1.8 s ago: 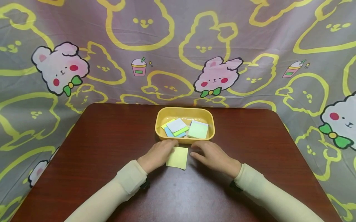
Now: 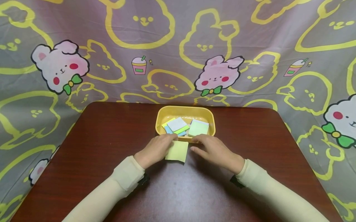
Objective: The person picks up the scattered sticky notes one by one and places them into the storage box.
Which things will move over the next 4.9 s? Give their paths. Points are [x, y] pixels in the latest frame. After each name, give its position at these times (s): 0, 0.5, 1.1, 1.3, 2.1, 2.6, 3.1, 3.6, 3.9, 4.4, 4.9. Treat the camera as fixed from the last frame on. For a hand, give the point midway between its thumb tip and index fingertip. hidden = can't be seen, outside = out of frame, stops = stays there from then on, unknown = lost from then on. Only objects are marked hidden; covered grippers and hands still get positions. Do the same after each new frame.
pale yellow sticky note pad: [177, 151] [177, 148] [178, 145] [178, 143] [177, 135] [176, 131] [177, 126] [177, 125] [178, 126] stops
left hand: [175, 143] [175, 141] [175, 137] [175, 135] [174, 127] [173, 123] [173, 118] [174, 117] [175, 117] stops
right hand: [191, 146] [191, 144] [192, 140] [192, 139] [194, 134] [195, 131] [195, 127] [194, 124] [194, 123] [196, 120] [195, 118]

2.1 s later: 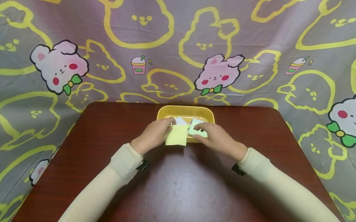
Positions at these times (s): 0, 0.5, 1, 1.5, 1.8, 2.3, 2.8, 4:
pale yellow sticky note pad: [176, 135] [176, 131] [177, 126] stops
left hand: [174, 127] [173, 123] [173, 118] [173, 117] [174, 117] [176, 117] [177, 115] [176, 118]
right hand: [194, 134] [194, 131] [195, 127] [194, 124] [194, 123] [196, 119] stops

